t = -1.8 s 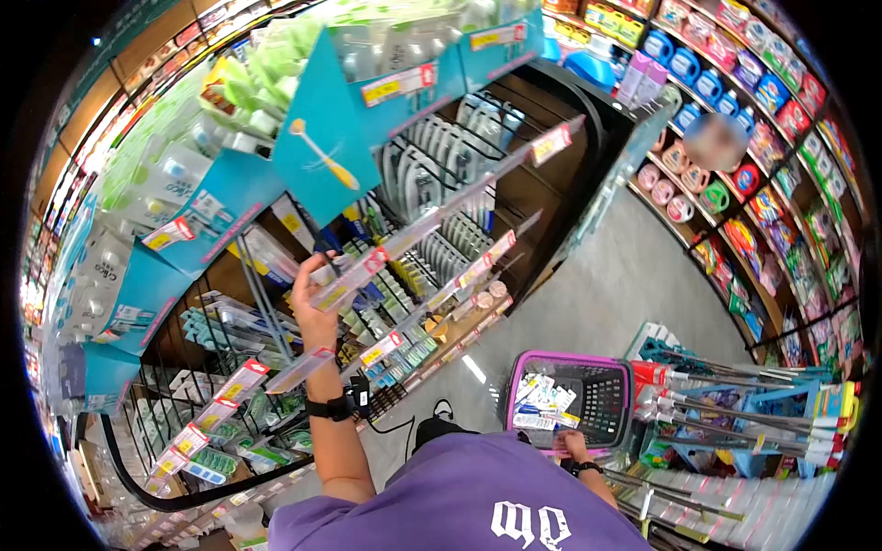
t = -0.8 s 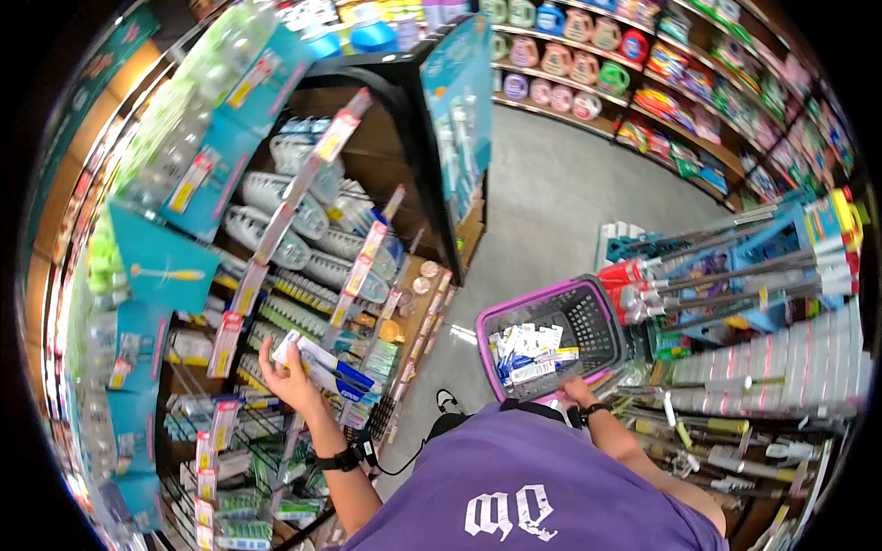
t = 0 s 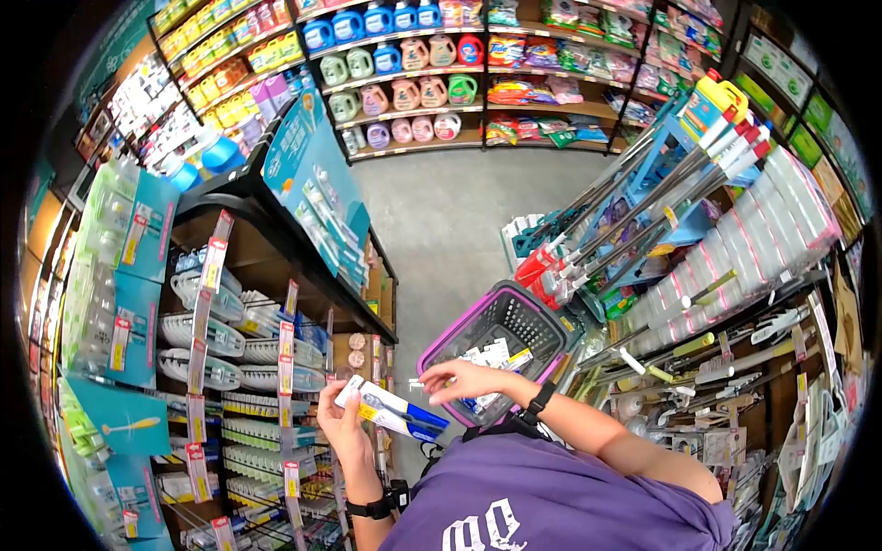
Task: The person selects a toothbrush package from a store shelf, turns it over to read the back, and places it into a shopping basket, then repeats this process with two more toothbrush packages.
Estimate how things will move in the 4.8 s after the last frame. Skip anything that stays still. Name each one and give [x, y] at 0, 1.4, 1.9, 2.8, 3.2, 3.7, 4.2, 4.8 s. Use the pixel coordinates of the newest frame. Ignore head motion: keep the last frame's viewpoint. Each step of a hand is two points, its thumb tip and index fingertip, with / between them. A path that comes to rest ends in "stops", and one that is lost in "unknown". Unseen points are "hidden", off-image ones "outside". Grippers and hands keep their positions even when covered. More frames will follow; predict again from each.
white and blue toothbrush package: [391, 410] [410, 409] [409, 403] [428, 371] [424, 374] [427, 369] [440, 361] [438, 369]
left hand: [355, 392]/[341, 380] [351, 394]/[353, 377] [365, 391]/[361, 370] [353, 409]/[389, 439] [391, 424]/[405, 429] [363, 413]/[369, 448] [324, 405]/[351, 428] [398, 410]/[407, 423]
right hand: [434, 402]/[420, 384] [432, 443]/[412, 431] [433, 436]/[416, 425] [433, 406]/[419, 396] [428, 403]/[415, 399] [421, 400]/[420, 403] [431, 389]/[426, 390] [434, 402]/[427, 402]

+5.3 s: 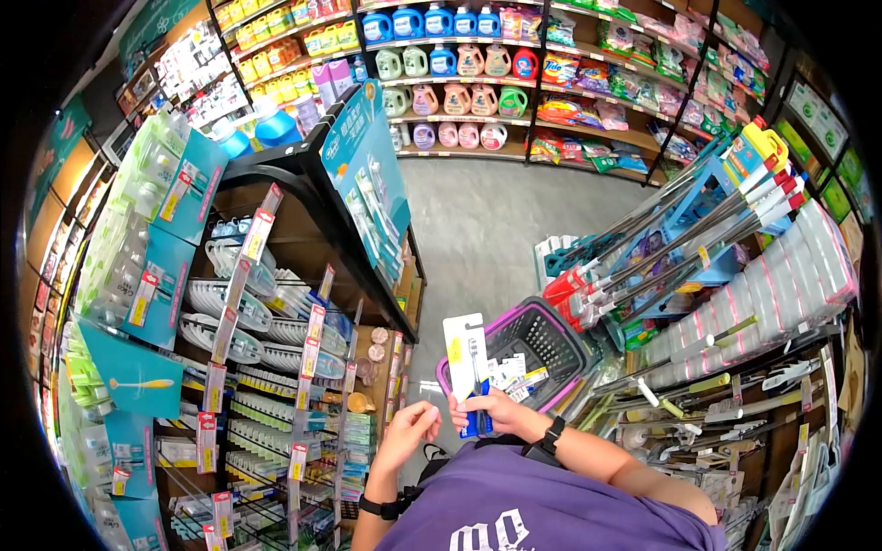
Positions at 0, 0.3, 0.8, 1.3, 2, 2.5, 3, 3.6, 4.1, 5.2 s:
left hand: [436, 410]/[440, 422] [435, 410]/[439, 423] [439, 415]/[444, 426] [440, 416]/[445, 427] [442, 415]/[447, 426] [447, 418]/[452, 429] [461, 424]/[463, 437] [464, 425]/[467, 436] [468, 425]/[470, 437] [462, 431]/[454, 432]
right hand: [460, 408]/[454, 407] [458, 404]/[450, 403] [458, 397]/[450, 398] [459, 394]/[451, 394] [462, 395]/[456, 394] [464, 398]/[458, 399] [468, 400]/[461, 400] [471, 400]/[464, 400] stops

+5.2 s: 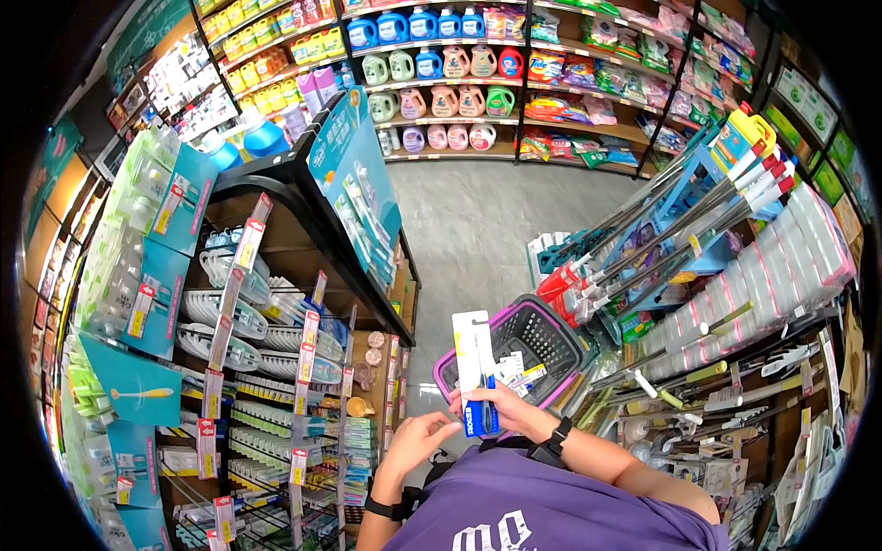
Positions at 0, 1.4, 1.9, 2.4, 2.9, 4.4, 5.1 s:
white and blue toothbrush package: [475, 373] [459, 376] [445, 361] [440, 362] stops
left hand: [456, 428]/[449, 430] [451, 441]/[453, 439] [436, 423]/[438, 420] [445, 421]/[447, 423] [441, 417]/[442, 423] stops
right hand: [468, 394]/[453, 394] [455, 398]/[441, 394] [457, 406]/[451, 408] [456, 405]/[457, 412] [460, 415]/[472, 422] [460, 413]/[466, 419] [459, 410]/[462, 416]

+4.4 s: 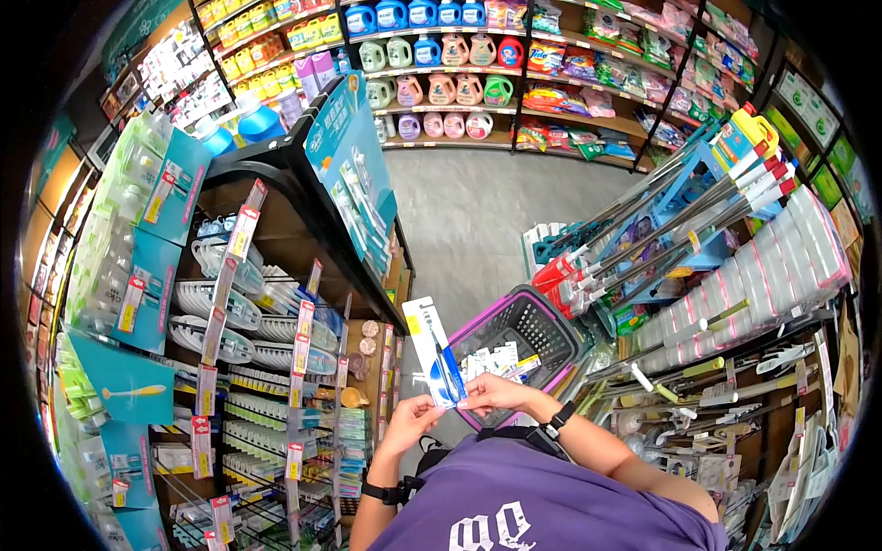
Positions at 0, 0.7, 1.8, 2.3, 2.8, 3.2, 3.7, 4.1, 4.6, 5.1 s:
white and blue toothbrush package: [434, 353] [434, 351] [435, 349] [434, 350] [437, 351] [439, 352] [448, 349] [453, 347] [450, 344] [444, 345]
left hand: [443, 409]/[443, 413] [443, 405]/[443, 408] [444, 404]/[446, 408] [446, 406]/[447, 408] [446, 407]/[447, 410] [447, 407]/[449, 411] [454, 405]/[457, 409] [459, 402]/[461, 405] [458, 399]/[460, 402] [452, 399]/[453, 404]
right hand: [461, 406]/[466, 412] [459, 403]/[462, 409] [462, 402]/[465, 407] [463, 404]/[464, 409] [463, 404]/[462, 409] [466, 406]/[465, 411] [473, 404]/[473, 409] stops

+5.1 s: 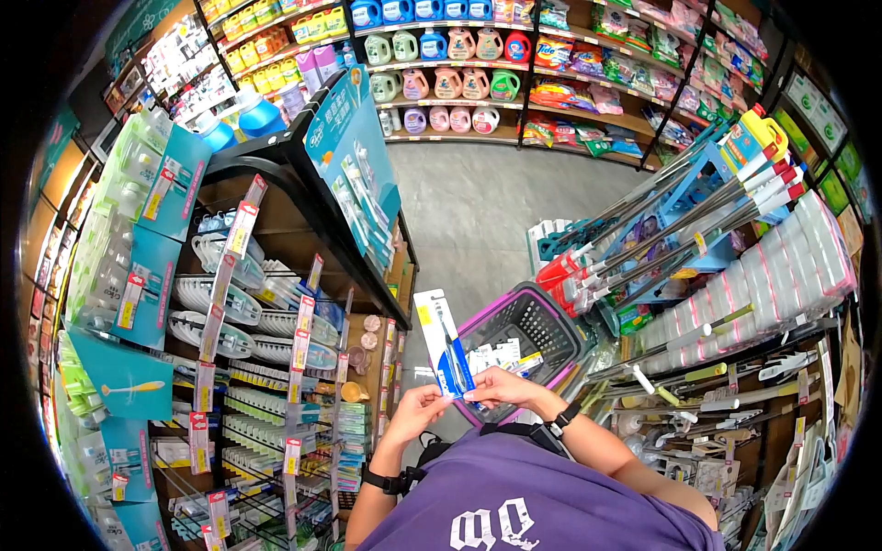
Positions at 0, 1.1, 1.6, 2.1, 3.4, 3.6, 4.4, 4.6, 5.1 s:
white and blue toothbrush package: [442, 344] [433, 341] [428, 351] [435, 351] [439, 355] [439, 354] [437, 352] [436, 353] [425, 348]
left hand: [450, 399]/[450, 404] [444, 402]/[434, 407] [453, 432]/[448, 429] [430, 407]/[426, 420] [451, 420]/[449, 418] [452, 422]/[449, 421] [451, 419]/[447, 421] [451, 419]/[446, 421] [434, 410]/[432, 406]
right hand: [468, 398]/[467, 404] [465, 393]/[447, 363] [456, 389]/[440, 377] [462, 391]/[447, 379] [459, 394]/[445, 383] [463, 390]/[452, 383] [461, 388]/[453, 384] [459, 387]/[452, 385] [458, 383]/[449, 369]

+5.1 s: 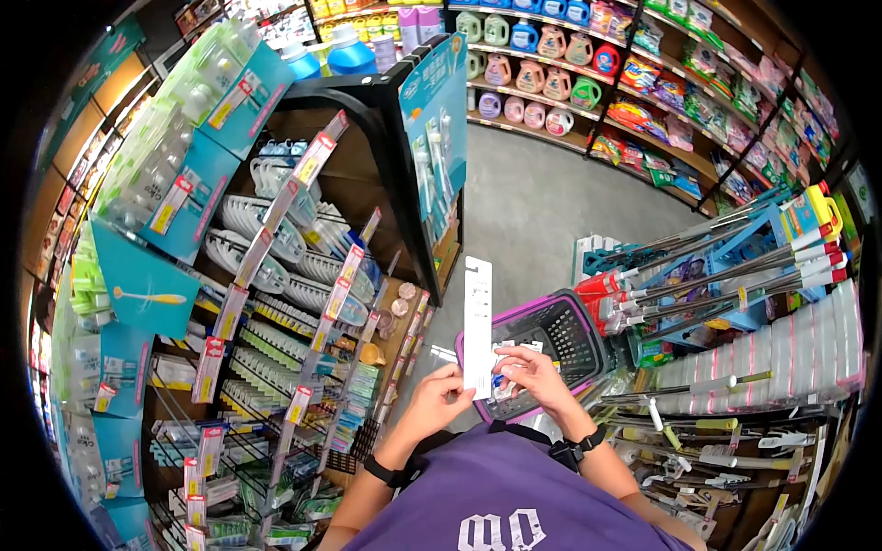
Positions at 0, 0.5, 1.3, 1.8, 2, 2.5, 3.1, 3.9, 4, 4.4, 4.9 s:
white and blue toothbrush package: [478, 328] [466, 342] [515, 358] [523, 363] [519, 357] [519, 366] hidden hidden hidden hidden hidden
white and blue toothbrush package: hidden hidden hidden hidden hidden hidden hidden [182, 343] [182, 343] [187, 333] [197, 334]
left hand: [473, 393]/[471, 388] [469, 420]/[453, 418] [525, 437]/[521, 436] [520, 446]/[514, 447] [514, 446]/[508, 445] [472, 446]/[468, 446] [351, 448]/[351, 445] [214, 320]/[191, 318] [208, 316]/[187, 314] [215, 306]/[199, 299] [224, 301]/[220, 296]
right hand: [503, 371]/[496, 355] [470, 392]/[449, 365] [519, 379]/[511, 370] [525, 377]/[524, 375] [531, 373]/[533, 373] [541, 409]/[540, 413] [487, 398]/[487, 400] [506, 400]/[503, 403] [509, 403]/[507, 406] [501, 395]/[502, 397] [498, 391]/[499, 394]

